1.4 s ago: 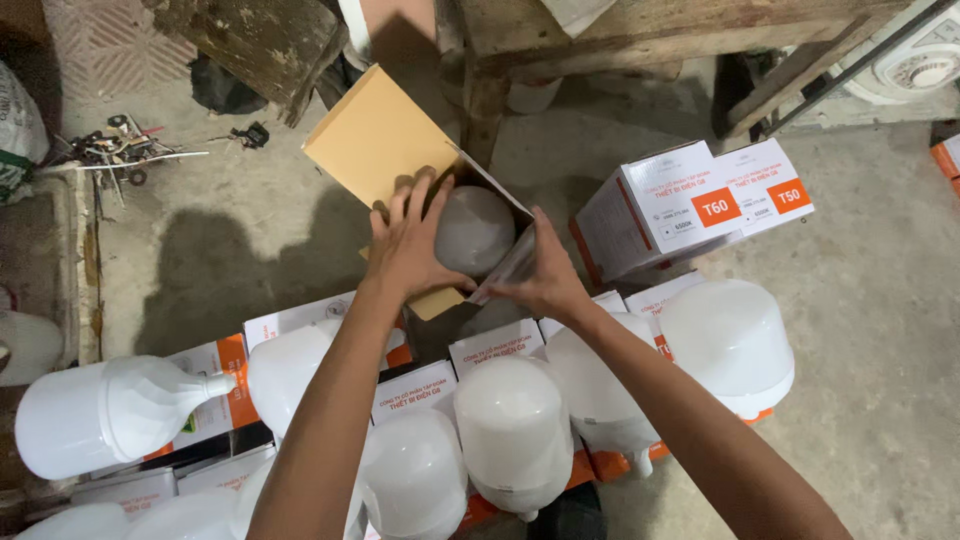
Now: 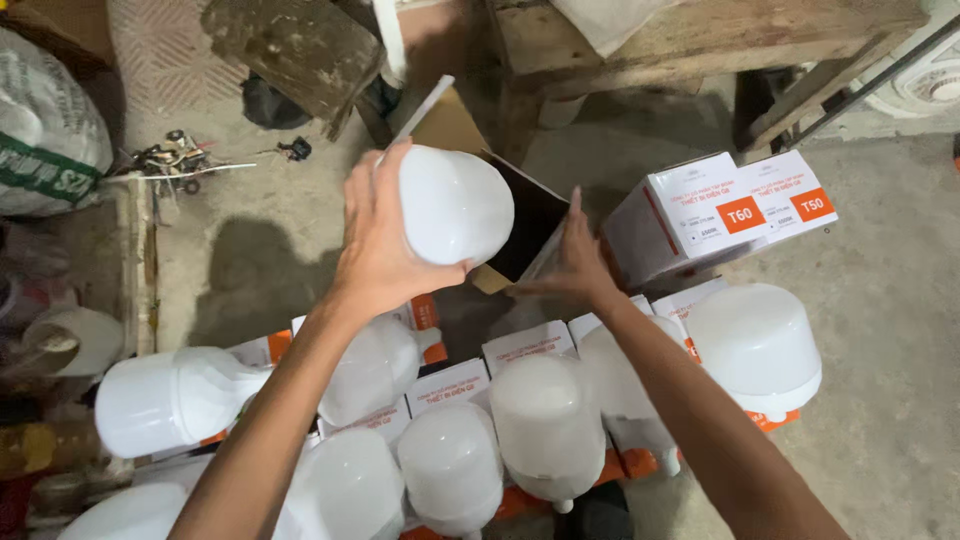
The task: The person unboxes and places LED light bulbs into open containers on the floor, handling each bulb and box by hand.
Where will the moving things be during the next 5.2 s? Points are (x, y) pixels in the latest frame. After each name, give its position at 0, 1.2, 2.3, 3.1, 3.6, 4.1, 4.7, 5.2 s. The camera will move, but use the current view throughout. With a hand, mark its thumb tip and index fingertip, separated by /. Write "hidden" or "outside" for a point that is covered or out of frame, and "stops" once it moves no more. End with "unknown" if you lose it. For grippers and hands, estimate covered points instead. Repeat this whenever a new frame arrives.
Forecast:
white and orange T60 bulb box: (510, 225) (513, 244) (524, 243) (512, 238) (503, 236) (494, 216) (467, 247) (462, 246)
large white LED bulb: (450, 207) (388, 210) (412, 223) (413, 241) (398, 237) (376, 234) (345, 233) (344, 231)
left hand: (465, 267)/(403, 136) (434, 252)/(374, 139) (430, 256)/(485, 207) (438, 290)/(492, 233) (434, 269)/(479, 228) (413, 268)/(457, 227) (383, 284)/(424, 231) (376, 274)/(420, 218)
right hand: (515, 298)/(579, 188) (528, 265)/(542, 228) (545, 265)/(525, 227) (548, 268)/(512, 237) (498, 290)/(509, 237) (484, 253)/(518, 179) (457, 236)/(478, 166) (471, 301)/(493, 216)

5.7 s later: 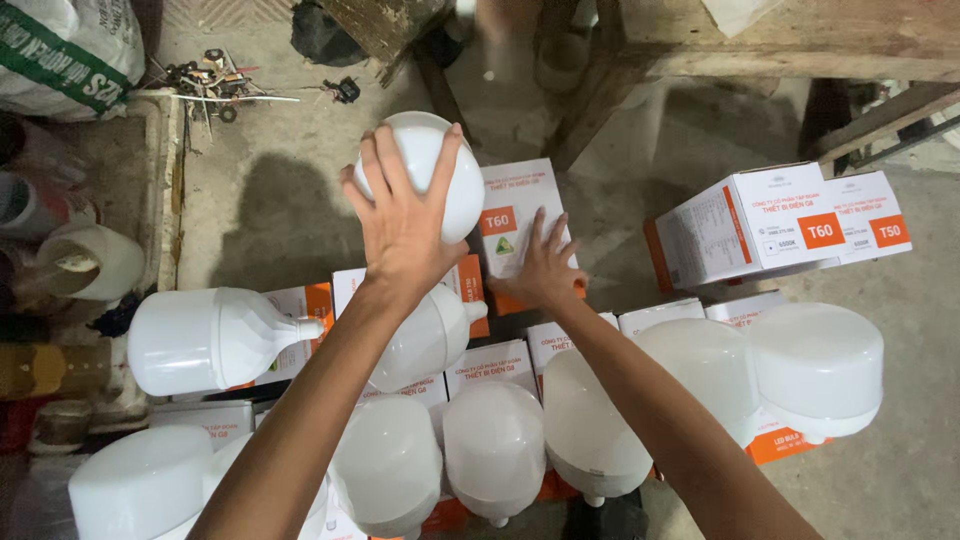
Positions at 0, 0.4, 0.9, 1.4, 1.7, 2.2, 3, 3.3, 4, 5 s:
white and orange T60 bulb box: (525, 233) (524, 249) (718, 290) stops
large white LED bulb: (422, 180) (453, 162) (520, 241) (521, 236) (526, 237) (462, 264) stops
white and orange T60 bulb box: (746, 225) (746, 225) (746, 225) (746, 225) (746, 225) (746, 225) (746, 225) (746, 225) (713, 281) (662, 278)
left hand: (461, 247)/(456, 126) (497, 221)/(446, 101) (549, 199)/(504, 171) (554, 207)/(512, 164) (555, 211)/(512, 161) (577, 289)/(587, 225) (713, 433)/(746, 333) (745, 442)/(774, 353) (702, 447)/(718, 386) (682, 264)/(688, 198)
right hand: (487, 288)/(540, 210) (516, 257)/(562, 191) (543, 247)/(542, 236) (545, 243)/(573, 205) (552, 249)/(580, 204) (616, 309)/(622, 217) (821, 367)/(865, 273) (899, 404)/(933, 317) (785, 382)/(822, 331) (712, 360)/(699, 219)

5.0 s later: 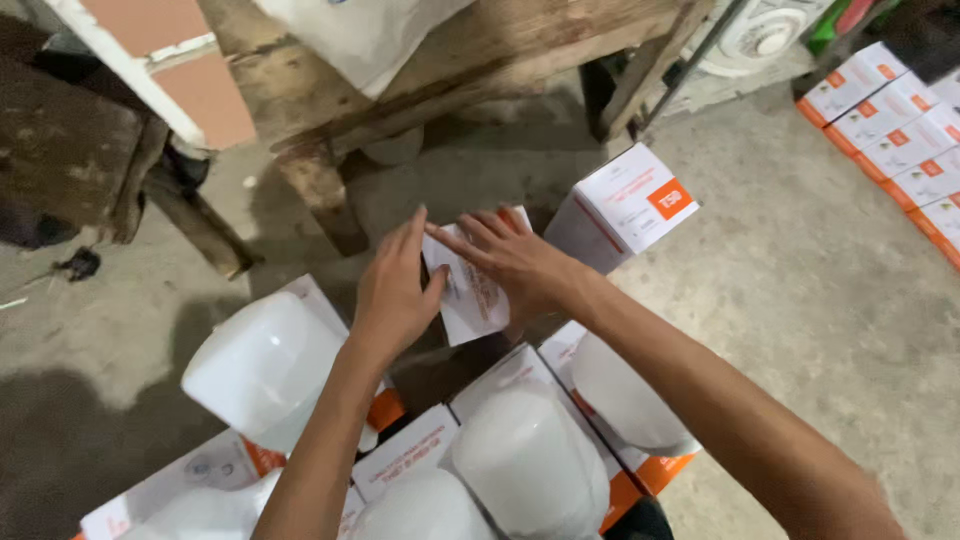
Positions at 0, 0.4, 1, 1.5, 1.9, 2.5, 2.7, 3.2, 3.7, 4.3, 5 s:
white and orange T60 bulb box: (477, 278) (483, 249) (475, 241) (467, 236) (473, 229) (475, 239) (468, 243) (465, 249) (461, 239) (448, 238) (438, 264)
large white LED bulb: hidden hidden hidden hidden (487, 238) (487, 238) (487, 238) (487, 250) (486, 236) (474, 231) (437, 198)
left hand: (444, 263)/(419, 209) (450, 258)/(419, 234) (444, 248)/(437, 273) (418, 176)/(407, 150) (481, 255)/(484, 228) (450, 284)/(449, 253) (457, 312)/(459, 204) (477, 307)/(480, 210) (495, 285)/(458, 197) (502, 282)/(456, 195) (466, 268)/(405, 161)
right hand: (519, 332)/(438, 222) (536, 268)/(551, 259) (525, 213)/(531, 232) (478, 266)/(504, 218) (523, 216)/(529, 224) (530, 186)/(528, 192) (530, 190)/(532, 207) (520, 228)/(540, 237) (505, 309)/(530, 187) (497, 298)/(509, 172) (503, 287)/(531, 185)

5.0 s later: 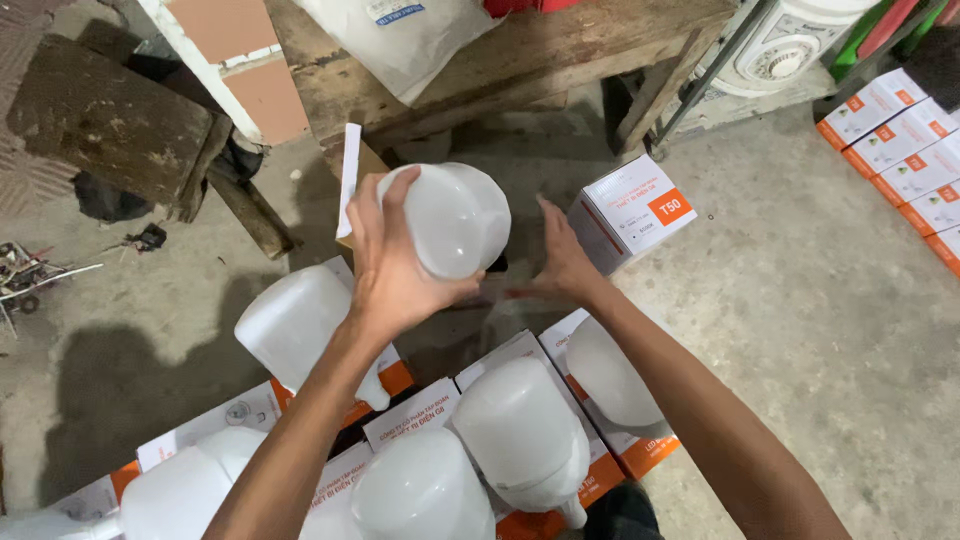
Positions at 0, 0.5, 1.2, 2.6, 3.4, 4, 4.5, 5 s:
white and orange T60 bulb box: (442, 278) (460, 286) (503, 239) (537, 239) (522, 227) stops
large white LED bulb: (446, 220) (436, 209) (411, 208) (338, 200) (426, 245) (432, 258) stops
left hand: (471, 281)/(413, 171) (468, 262)/(379, 162) (450, 269)/(347, 172) (393, 245)/(268, 173) (456, 304)/(458, 206) (448, 309)/(501, 243) (445, 306)/(491, 249) (439, 317)/(485, 251)
right hand: (506, 296)/(541, 192) (498, 283)/(505, 273) (524, 286)/(521, 273) (531, 273)/(552, 279) (508, 263)/(540, 213) (544, 178)/(597, 89) (558, 254)/(538, 206) (551, 256)/(530, 221)

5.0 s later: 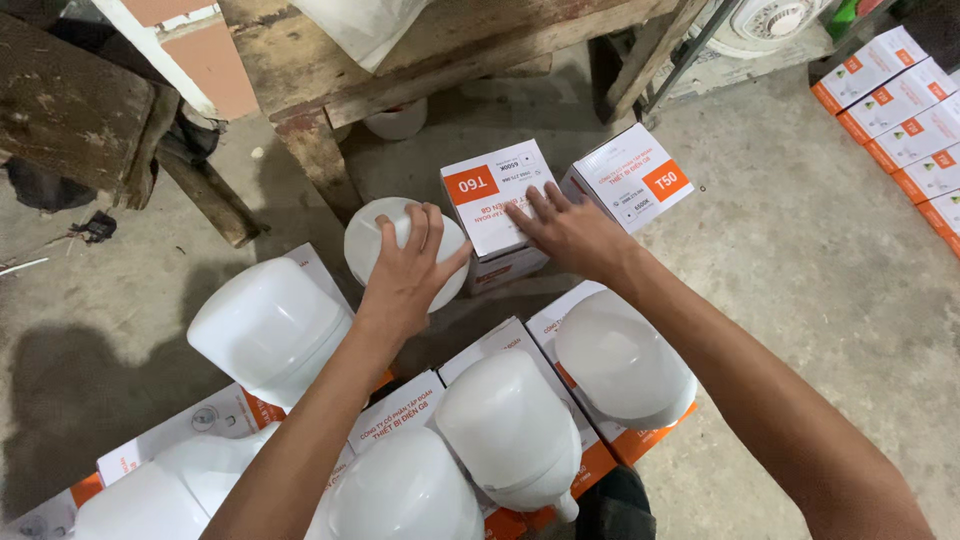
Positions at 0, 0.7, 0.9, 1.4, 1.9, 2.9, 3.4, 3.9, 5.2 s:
white and orange T60 bulb box: (506, 210) (505, 216) (507, 210) (479, 231) (466, 209) (441, 239) (431, 292) (427, 303) (408, 315)
large white LED bulb: (405, 252) (376, 221) (373, 221) (352, 216) (352, 212) (312, 228) (306, 206) (313, 201) (399, 287)
left hand: (418, 314)/(463, 240) (407, 280)/(445, 192) (402, 280)/(444, 202) (407, 294)/(426, 189) (411, 293)/(420, 182) (395, 286)/(320, 156) (394, 275)/(306, 128) (391, 269)/(303, 127) (403, 271)/(370, 211)
right hand: (536, 241)/(512, 204) (473, 272)/(524, 183) (477, 262)/(509, 177) (455, 238)/(473, 185) (471, 274)/(483, 175) (444, 323)/(466, 213) (442, 328)/(455, 227) (446, 309)/(454, 247) (409, 311)/(429, 215)

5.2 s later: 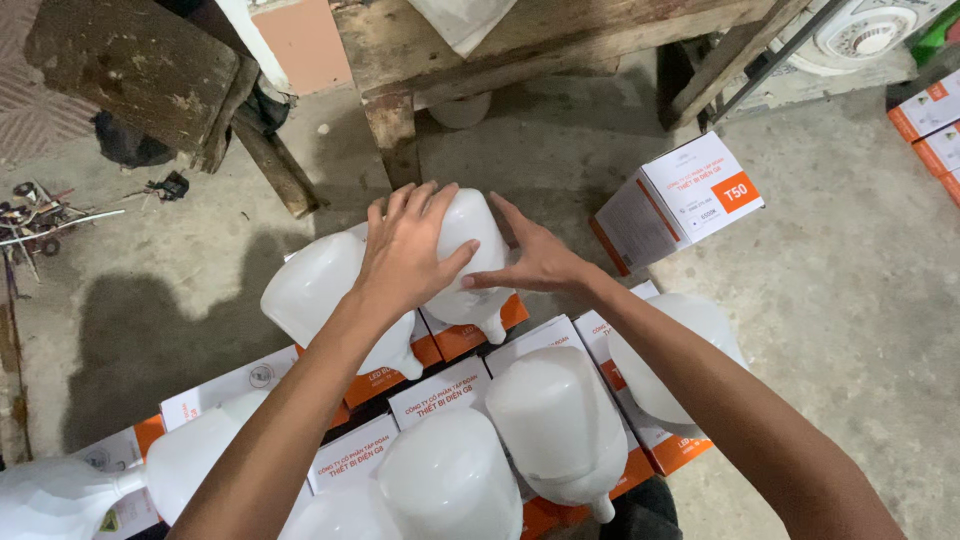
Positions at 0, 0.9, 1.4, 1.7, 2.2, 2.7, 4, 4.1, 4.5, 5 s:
large white LED bulb: (468, 262) (455, 238) stops
white and orange T50 bulb box: (679, 202) (679, 202) (657, 191) (643, 192) (620, 169) (613, 186) (613, 200) stops
left hand: (473, 248)/(448, 187) (631, 225)/(622, 192) (615, 180)/(583, 158) (604, 192)/(567, 132) (578, 196)/(552, 188) (574, 201)/(561, 218) (587, 148)/(573, 135) (599, 202)/(592, 197) (573, 231)/(576, 222) (576, 251)/(595, 172)
right hand: (473, 288)/(497, 199) (697, 224)/(734, 220) (660, 232)/(655, 228) (651, 213)/(651, 224) (630, 193)/(628, 189) (667, 176)/(655, 179) (622, 227)/(638, 199) (655, 198)/(654, 187) (673, 174)/(674, 178) (640, 227)/(643, 205)

